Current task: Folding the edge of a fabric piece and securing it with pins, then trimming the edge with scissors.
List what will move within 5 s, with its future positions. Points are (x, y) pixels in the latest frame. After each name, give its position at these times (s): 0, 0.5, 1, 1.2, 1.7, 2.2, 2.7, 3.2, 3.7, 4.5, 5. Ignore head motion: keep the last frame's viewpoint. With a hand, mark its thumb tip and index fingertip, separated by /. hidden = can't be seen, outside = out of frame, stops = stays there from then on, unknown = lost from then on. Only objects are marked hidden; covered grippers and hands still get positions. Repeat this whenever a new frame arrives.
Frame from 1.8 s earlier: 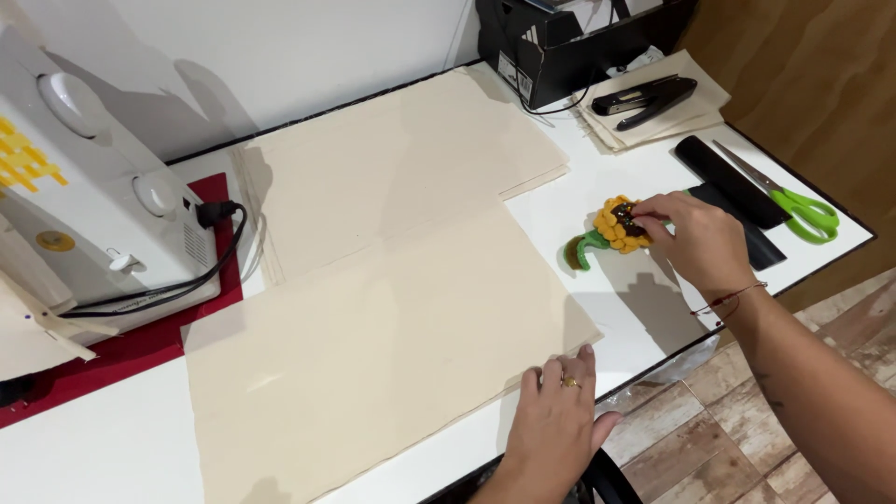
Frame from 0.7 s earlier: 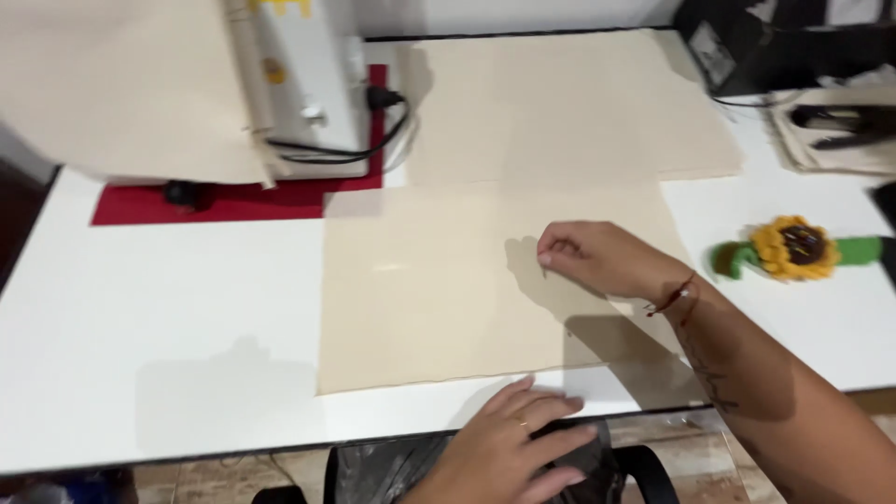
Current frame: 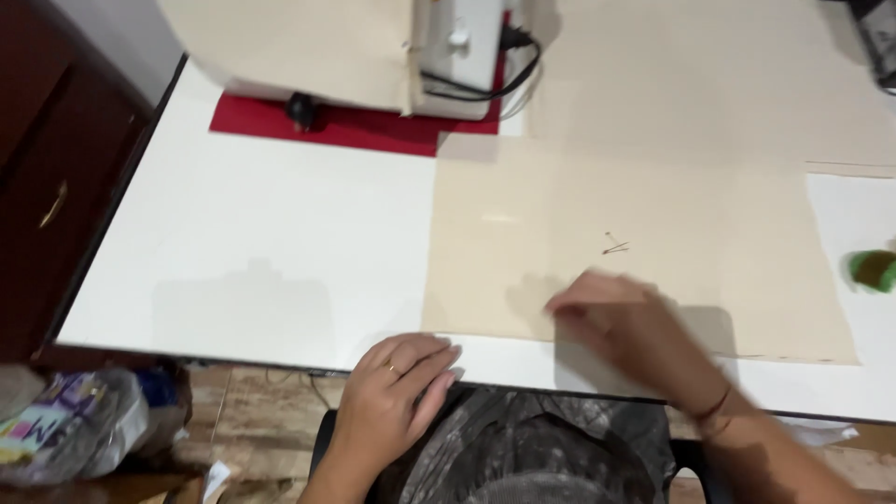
red-headed pin: (615, 241) (615, 241) (615, 241) (615, 241) (615, 241) (615, 241) (615, 241) (615, 241) (615, 241) (525, 241) (537, 299)
left hand: (453, 374)/(458, 353) (451, 360)/(447, 341) (441, 335)/(450, 338) (453, 330)/(448, 324) (431, 319)/(422, 329) (430, 334)/(432, 330) (472, 375)/(443, 324) (483, 433)/(483, 325) (487, 445)/(514, 325) (492, 433)/(525, 326) (495, 432)/(523, 328)
right hand: (564, 318)/(560, 312) (489, 345)/(481, 338) (481, 341)/(481, 339) (478, 334)/(487, 336) (476, 329)/(488, 338) (474, 332)/(488, 338) (492, 334)/(504, 340) (525, 333)/(530, 337) (565, 321)/(562, 314) (539, 255)/(530, 242) (546, 302)/(542, 301)

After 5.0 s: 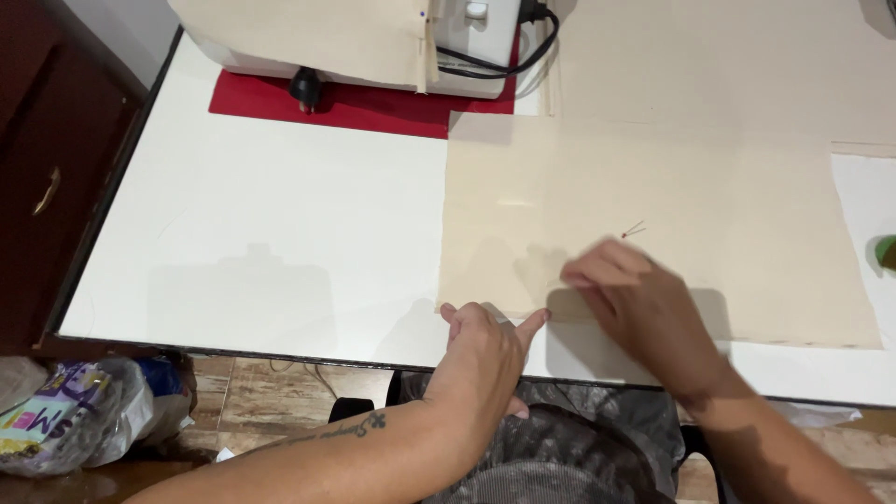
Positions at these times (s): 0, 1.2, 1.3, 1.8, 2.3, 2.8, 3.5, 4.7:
red-headed pin: (563, 279) (532, 306) (530, 307) (515, 309) (517, 304) (518, 308) (436, 325) (436, 325)
left hand: (519, 414)/(546, 309) (511, 388)/(482, 306) (515, 387)/(483, 305) (526, 382)/(488, 305) (533, 371)/(505, 312) (527, 373)/(501, 312) (512, 360)/(493, 314) (586, 389)/(576, 319)
right hand: (572, 281)/(568, 280) (550, 312)/(553, 325) (550, 311)/(548, 318) (545, 303)/(527, 305) (533, 302)/(535, 307) (523, 312)/(527, 303) (564, 344)/(567, 319) (599, 322)/(613, 326)

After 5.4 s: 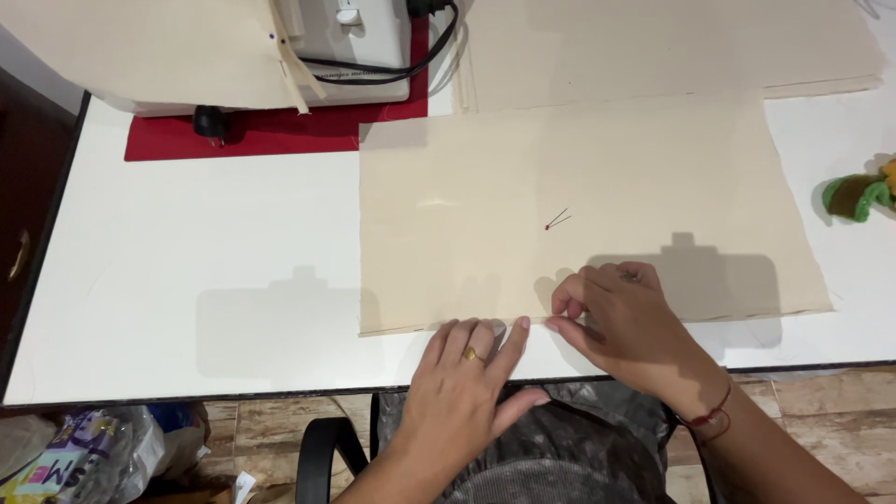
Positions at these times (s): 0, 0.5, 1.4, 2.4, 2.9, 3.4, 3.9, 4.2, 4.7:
beige fabric piece: (580, 213) (572, 216) (512, 229) (518, 228) (520, 230) (523, 228) (524, 226) (518, 226) (515, 225)
red-headed pin: (559, 221) (559, 221) (559, 221) (559, 221) (559, 221) (559, 221) (559, 221) (486, 239) (483, 220)
left hand: (551, 397)/(522, 322) (554, 410)/(523, 323) (516, 428)/(476, 337) (561, 423)/(525, 334) (579, 425)/(552, 333) (591, 427)/(563, 326) (588, 414)/(572, 325) (588, 407)/(569, 323) (588, 401)/(566, 322)
right hand: (553, 323)/(563, 317) (567, 325)/(569, 323) (524, 333)/(528, 334) (555, 335)/(566, 332) (571, 333)/(592, 335) (593, 328)/(606, 326) (499, 235)/(499, 237) (487, 236)/(497, 241) (485, 217)/(479, 222)

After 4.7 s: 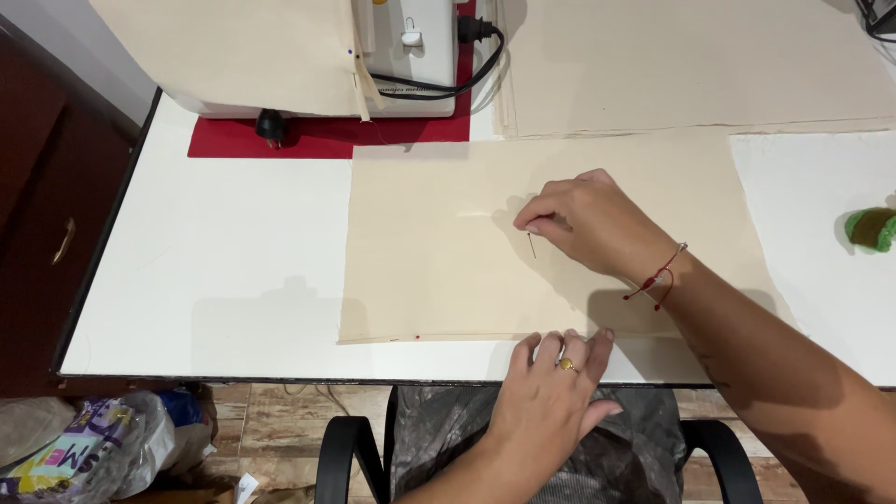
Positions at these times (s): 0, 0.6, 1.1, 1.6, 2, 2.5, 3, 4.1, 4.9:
beige fabric piece: (556, 234) (553, 233) (552, 234) (557, 233) (556, 232) (557, 233) (555, 235) (547, 234) (480, 233)
red-headed pin: (524, 228) (600, 254) (616, 334) (594, 333) (592, 332) (582, 333) (582, 326) (484, 337) (484, 337)
left hand: (620, 407)/(602, 329) (621, 403)/(603, 328) (621, 399)/(604, 329) (591, 393)/(573, 332) (581, 388)/(564, 332) (581, 383)/(566, 332) (591, 389)/(569, 329) (515, 382)/(494, 323) (553, 392)/(539, 345)
right hand: (528, 224)/(521, 230) (621, 247)/(617, 255) (632, 339)/(626, 330) (622, 332)/(613, 330) (618, 333)/(613, 337) (612, 325)/(601, 334) (610, 323)/(599, 326) (593, 368)/(581, 336) (557, 338)/(558, 333)

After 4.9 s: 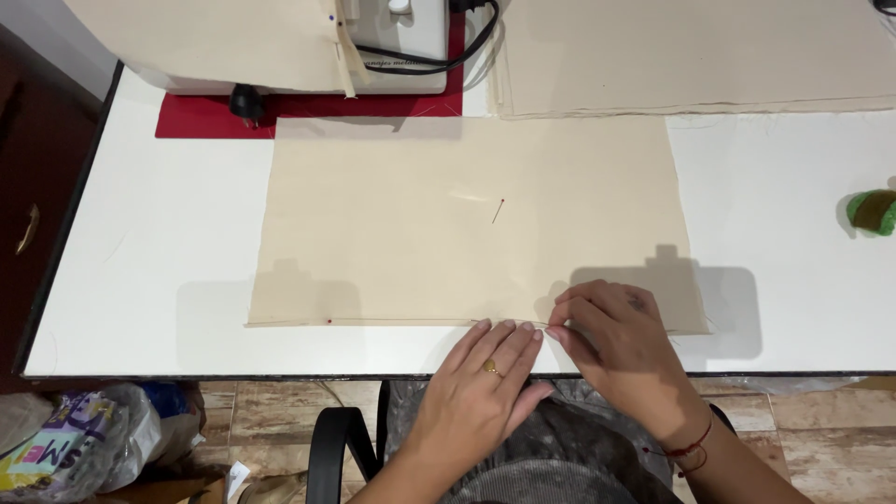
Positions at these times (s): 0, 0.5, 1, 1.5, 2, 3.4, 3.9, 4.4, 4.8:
left hand: (551, 384)/(537, 336) (573, 391)/(538, 324) (588, 396)/(560, 323) (605, 400)/(590, 326) (628, 406)/(610, 326) (682, 406)/(663, 325) (701, 407)/(675, 323) stops
right hand: (555, 328)/(556, 323) (567, 324)/(578, 318) (586, 327)/(593, 319) (610, 335)/(617, 325) (627, 331)/(635, 328) (697, 328)/(693, 320) (695, 331)/(702, 327) (707, 318)/(716, 313) (707, 327)/(709, 321)

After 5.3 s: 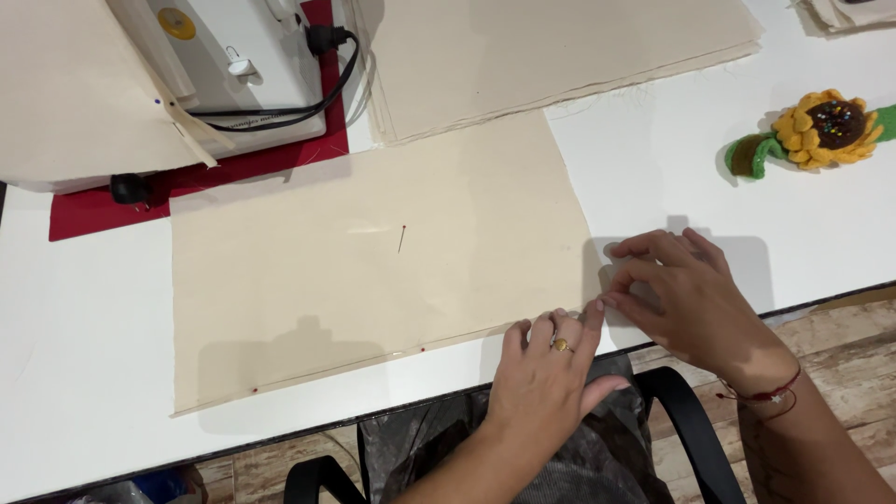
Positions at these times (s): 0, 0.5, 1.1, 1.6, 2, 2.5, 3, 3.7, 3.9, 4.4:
red-headed pin: (402, 238) (402, 238) (408, 235) (573, 249) (601, 301) (589, 303) (584, 307) (582, 306) (581, 306) (573, 307)
left hand: (628, 379)/(593, 301) (623, 377)/(597, 301) (616, 368)/(598, 299) (612, 366)/(594, 301) (615, 363)/(600, 299) (606, 377)/(576, 311) (600, 377)/(569, 335) (598, 376)/(565, 340) (597, 376)/(565, 343) (597, 381)/(563, 347)
right hand: (615, 299)/(620, 298) (562, 259)/(558, 247) (415, 229)/(423, 233) (591, 253)/(574, 245) (622, 306)/(608, 296) (611, 310)/(598, 294) (613, 313)/(593, 295) (616, 314)/(586, 295) (609, 310)/(592, 303) (603, 309)/(579, 299)

